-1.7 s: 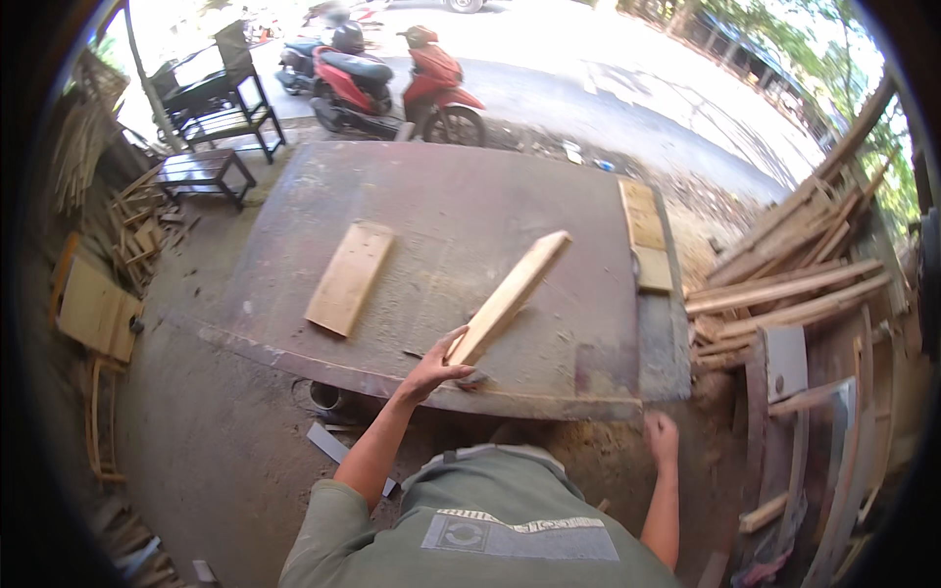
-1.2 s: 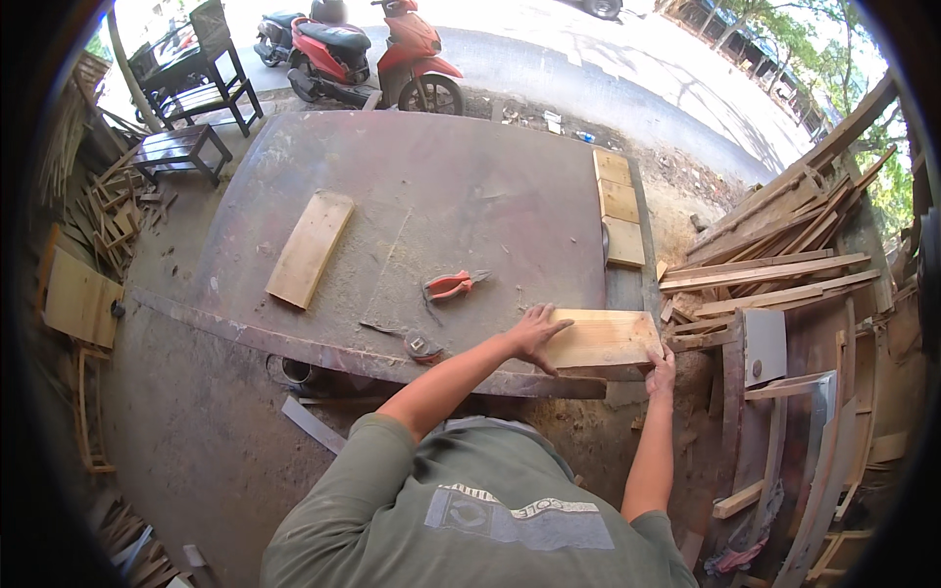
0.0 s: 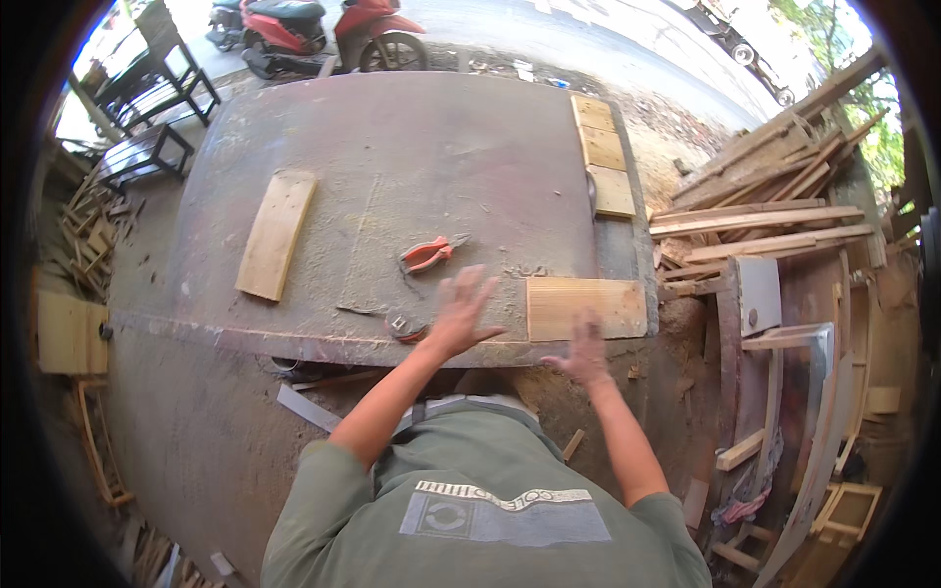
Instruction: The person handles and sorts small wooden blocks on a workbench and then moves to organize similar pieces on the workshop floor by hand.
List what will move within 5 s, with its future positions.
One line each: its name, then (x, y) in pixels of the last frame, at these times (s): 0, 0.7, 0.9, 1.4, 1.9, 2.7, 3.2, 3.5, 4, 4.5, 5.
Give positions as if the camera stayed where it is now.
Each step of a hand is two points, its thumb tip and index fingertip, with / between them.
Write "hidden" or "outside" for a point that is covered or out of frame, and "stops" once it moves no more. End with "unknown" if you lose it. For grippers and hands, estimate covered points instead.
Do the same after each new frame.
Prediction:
light wooden plank: (587, 309) (582, 264) (580, 232) (566, 201) (561, 186) (575, 328) hidden hidden hidden hidden hidden
wooden plank with nail holes: (276, 234) (276, 234) (276, 234) (276, 234) (276, 234) (287, 235) (286, 244) (390, 260) (579, 317) stops
sliding saw table top: (397, 213) (390, 174) (388, 146) (385, 125) (376, 119) (378, 209) stops
left hand: (498, 335)/(491, 279) (372, 327)/(341, 291) (373, 288)/(344, 252) (379, 252)/(351, 219) (384, 227)/(356, 205) (309, 305)/(266, 277) (269, 298)/(286, 284) (312, 316)/(365, 303) (520, 283)/(534, 304) (543, 321)/(536, 288) (521, 328)/(509, 282)
right hand: (547, 359)/(583, 309) (511, 328)/(542, 267) (510, 294)/(541, 235) (509, 255)/(539, 200) (509, 237)/(534, 182) (576, 328)/(581, 300) (597, 457)/(602, 449) (608, 411)/(614, 412) (627, 312)/(634, 301) (634, 327)/(648, 317) (591, 341)/(625, 310)

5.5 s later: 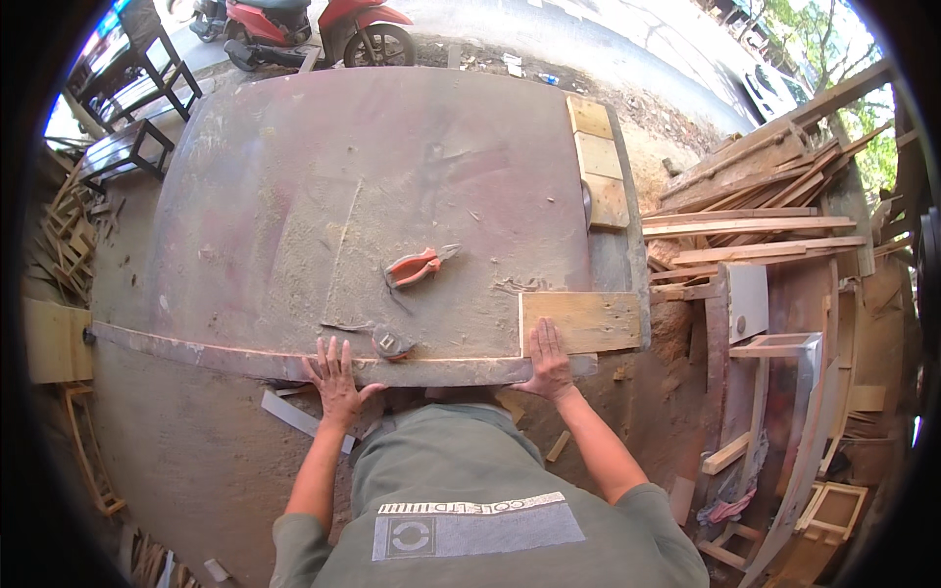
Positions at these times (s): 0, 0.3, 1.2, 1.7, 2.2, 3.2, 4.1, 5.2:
wooden plank with nail holes: (579, 322) (579, 260) (556, 199) (542, 219) hidden hidden hidden outside
sliding saw table top: (379, 218) (377, 164) (368, 125) (313, 172) (276, 243) (276, 243) hidden hidden
left hand: (384, 386)/(344, 342) (386, 317)/(347, 274) (394, 245)/(360, 214) (406, 271)/(365, 244) (384, 371)/(380, 379) (362, 443)/(373, 436) (458, 564)/(463, 548) (430, 502)/(421, 490)
right hand: (508, 385)/(537, 326) (506, 323)/(536, 264) (508, 256)/(533, 200) (522, 278)/(537, 241) (399, 333)/(386, 293) (313, 460)/(287, 444) (261, 508)/(246, 513) outside

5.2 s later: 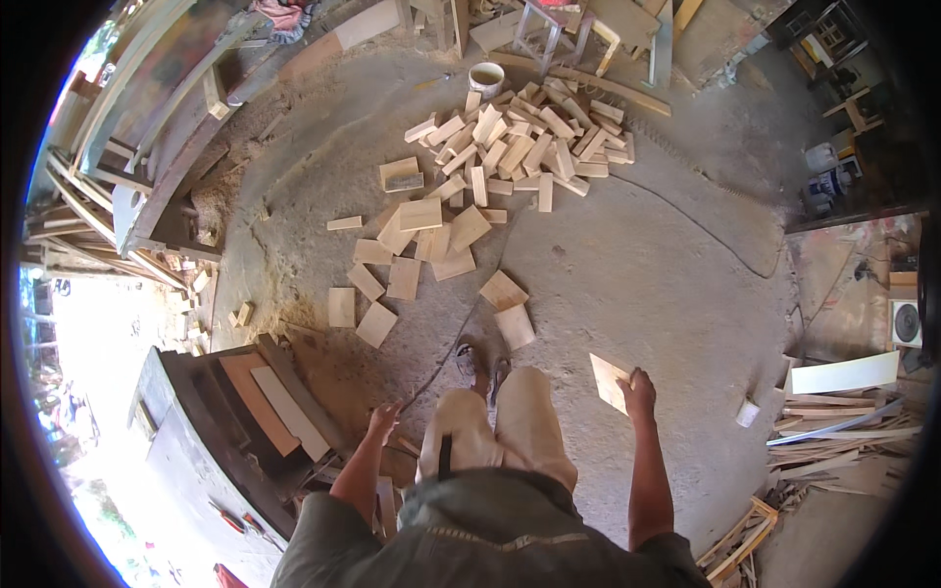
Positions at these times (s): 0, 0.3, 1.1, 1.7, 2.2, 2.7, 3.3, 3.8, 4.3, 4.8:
wooden plank with nail holes: (612, 382) (535, 330) (495, 284) (509, 293) (492, 287) hidden hidden hidden hidden hidden
pale wooden board: (469, 228) (469, 228) (469, 228) (469, 228) (464, 226) (504, 275) hidden hidden hidden hidden
streaked wooden board: (434, 243) (434, 243) (434, 243) (434, 243) (434, 243) (441, 239) (486, 298) (486, 298) (486, 298) hidden
tan wooden board: hidden hidden hidden hidden hidden (469, 234) (469, 234) (499, 280) (473, 248) (473, 248)
pale rectangular wooden board: (453, 265) (453, 265) (453, 265) (453, 265) (453, 265) (453, 265) (453, 265) (453, 265) (460, 264) (506, 291)
left hand: (401, 401)/(401, 408) (452, 390)/(447, 390) (492, 386)/(483, 383) (484, 355)/(472, 348) (467, 329)/(460, 323) (466, 322)/(460, 315) (460, 320)/(453, 315) stops
right hand: (615, 382)/(628, 377) (541, 340)/(547, 333) (507, 295)/(511, 280) (519, 297)/(537, 286) (482, 238)/(487, 236) (447, 253)/(458, 259) (465, 248)/(476, 233) (515, 279)/(521, 267) (471, 272)/(473, 256) (441, 222)/(454, 221)

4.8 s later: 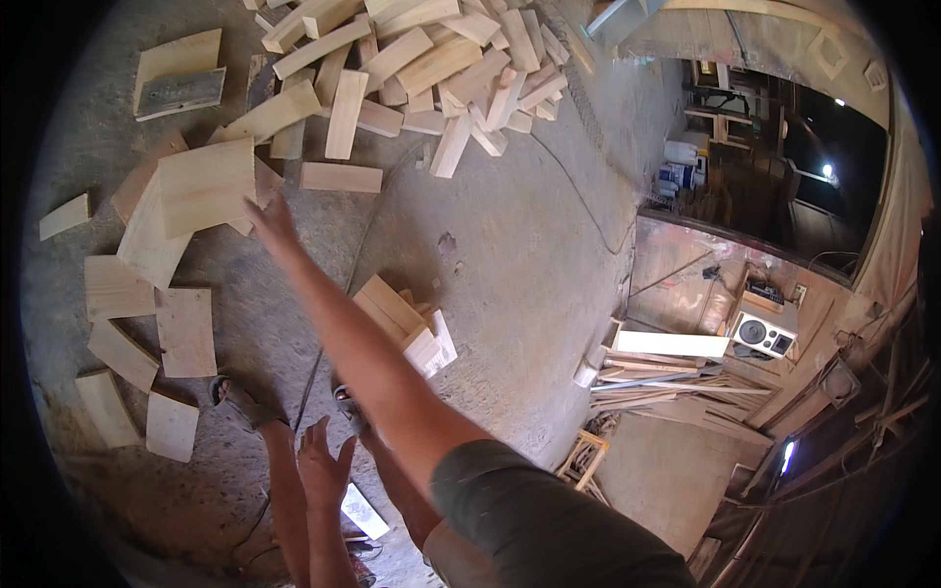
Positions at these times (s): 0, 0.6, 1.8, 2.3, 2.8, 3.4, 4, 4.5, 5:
wide wooden board: (207, 185) (376, 363) (342, 365) stops
wide pale wooden board: (151, 238) (151, 238) (176, 259) (290, 337) stops
narrow wooden board: (124, 354) (124, 354) (124, 354) (124, 354) (124, 354) (124, 354) (124, 354) (124, 354) (104, 370)
left hand: (355, 440)/(331, 417) (369, 441)/(339, 420) (352, 433)/(323, 416) (365, 436)/(332, 416) (360, 435)/(326, 414) (345, 430)/(312, 406) (327, 423)/(294, 401) (341, 425)/(308, 403) (367, 438)/(340, 401)
right hand: (252, 197)/(274, 188) (387, 315)/(399, 288) (235, 248)/(240, 234) (222, 366)/(199, 335) (196, 279)/(178, 230) (173, 216)/(174, 173) (154, 164)/(154, 116) (125, 338)/(106, 312) (130, 393)/(91, 361)

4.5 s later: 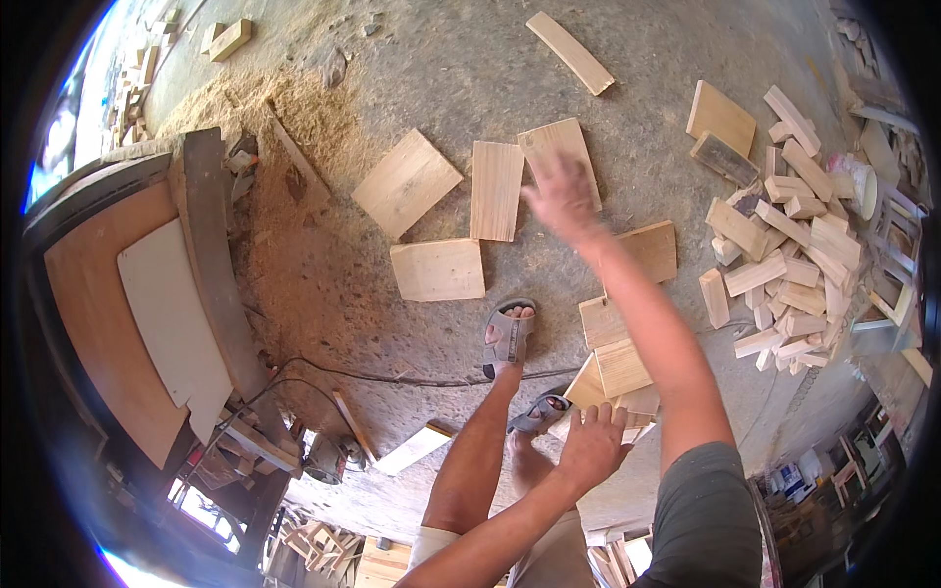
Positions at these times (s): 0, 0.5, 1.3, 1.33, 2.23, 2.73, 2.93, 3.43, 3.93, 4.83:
narrow wooden board: (496, 191) (483, 175) (669, 154) (676, 152) (694, 156) (694, 156) (694, 156) (694, 156) (694, 156) (675, 151)
pale wooden board: (407, 182) (407, 182) (407, 182) (407, 182) (408, 179) (459, 296) (455, 305) (550, 315) (602, 364) (602, 364)
small pale wooden board: (438, 270) (438, 270) (438, 270) (438, 270) (438, 270) (438, 270) (426, 265) (574, 268) (601, 288) (642, 323)
rectangular pine board: (560, 165) (560, 165) (560, 165) (560, 165) (560, 165) (560, 165) (560, 165) (560, 165) (560, 165) (582, 201)
dark weathered wood block: (725, 159) (725, 159) (725, 159) (725, 159) (725, 159) (725, 159) (725, 159) (725, 159) (725, 159) (742, 174)
left hand: (626, 446)/(618, 411) (618, 464)/(623, 427) (615, 441)/(612, 399) (615, 443)/(613, 402) (613, 438)/(617, 415) (609, 457)/(605, 429) (600, 438)/(595, 421) (594, 476)/(594, 433) (472, 278)/(459, 248) (563, 173)/(548, 160)
right hand: (524, 189)/(535, 154) (472, 216)/(482, 154) (670, 176)/(703, 131) (656, 176)/(690, 129) (415, 184)/(431, 126) (467, 279)/(467, 252) (446, 285)/(445, 259) (581, 326)/(598, 298) (675, 324)/(700, 301) (679, 187)/(695, 143)

